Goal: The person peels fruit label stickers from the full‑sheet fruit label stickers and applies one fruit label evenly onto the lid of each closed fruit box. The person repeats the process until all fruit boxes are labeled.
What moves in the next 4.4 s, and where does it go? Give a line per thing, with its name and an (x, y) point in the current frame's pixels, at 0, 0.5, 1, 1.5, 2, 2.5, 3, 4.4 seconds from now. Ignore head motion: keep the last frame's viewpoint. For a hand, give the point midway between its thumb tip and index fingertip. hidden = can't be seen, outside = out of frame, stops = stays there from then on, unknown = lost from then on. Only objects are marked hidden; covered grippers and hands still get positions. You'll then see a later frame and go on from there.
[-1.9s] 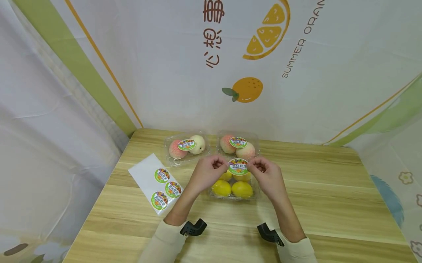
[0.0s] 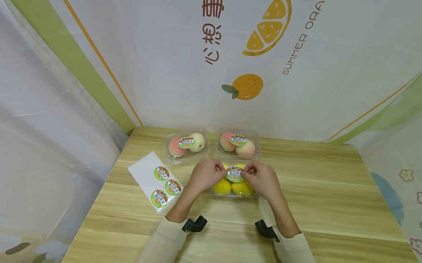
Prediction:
left hand: (222, 173) (221, 175) (220, 175) (223, 175) (223, 174) (228, 175) (218, 171) (208, 171)
right hand: (241, 173) (240, 174) (240, 175) (239, 175) (238, 175) (233, 176) (242, 173) (253, 169)

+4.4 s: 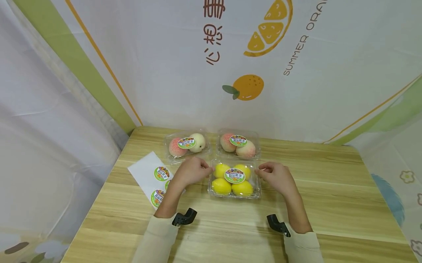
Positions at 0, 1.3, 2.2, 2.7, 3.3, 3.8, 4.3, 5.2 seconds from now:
oval fruit label sticker: (235, 175) (249, 178) (265, 180) (273, 180) (282, 181) (286, 179) (287, 175) (291, 170)
clear plastic box of lemons: (233, 181) (247, 183) (263, 185) (271, 185) (280, 186) (282, 184) (283, 181) (287, 174)
left hand: (209, 172) (223, 172) (240, 172) (249, 180) (259, 187) (261, 184) (263, 179) (266, 172)
right hand: (254, 170) (269, 173) (284, 175) (294, 177) (303, 183) (306, 188) (303, 189) (306, 186)

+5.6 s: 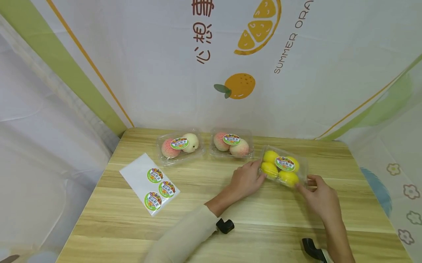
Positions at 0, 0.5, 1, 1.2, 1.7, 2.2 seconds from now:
oval fruit label sticker: (285, 164) (287, 158) (287, 155) stops
right hand: (300, 179) (301, 175) (302, 171) stops

